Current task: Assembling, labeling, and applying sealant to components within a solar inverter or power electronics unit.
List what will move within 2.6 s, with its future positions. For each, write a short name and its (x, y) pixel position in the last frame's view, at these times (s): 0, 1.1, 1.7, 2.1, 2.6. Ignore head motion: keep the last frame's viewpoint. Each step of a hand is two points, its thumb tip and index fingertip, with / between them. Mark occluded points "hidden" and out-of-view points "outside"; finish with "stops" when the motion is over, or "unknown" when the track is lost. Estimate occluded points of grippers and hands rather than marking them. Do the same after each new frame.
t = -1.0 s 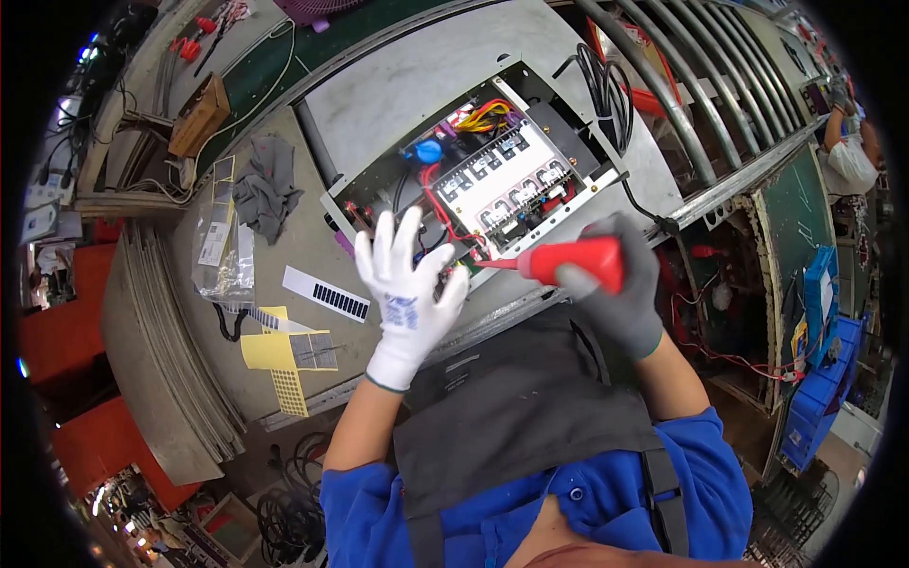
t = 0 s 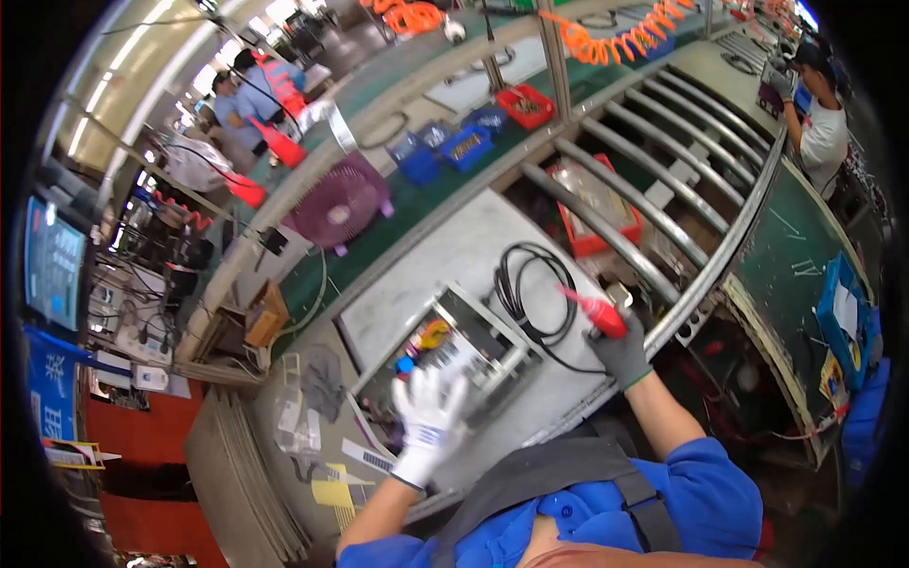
red sealant squeeze bottle: (601, 315) (426, 264) (424, 248) (414, 237) (408, 229)
open metal inverter chassis: (443, 366) (383, 314) (376, 311) stops
left hand: (452, 419)/(462, 376) (410, 318)/(385, 281) stops
right hand: (623, 304)/(608, 309) (421, 275)/(425, 250) (414, 254)/(427, 240) (407, 249)/(413, 227) (399, 240)/(405, 219)

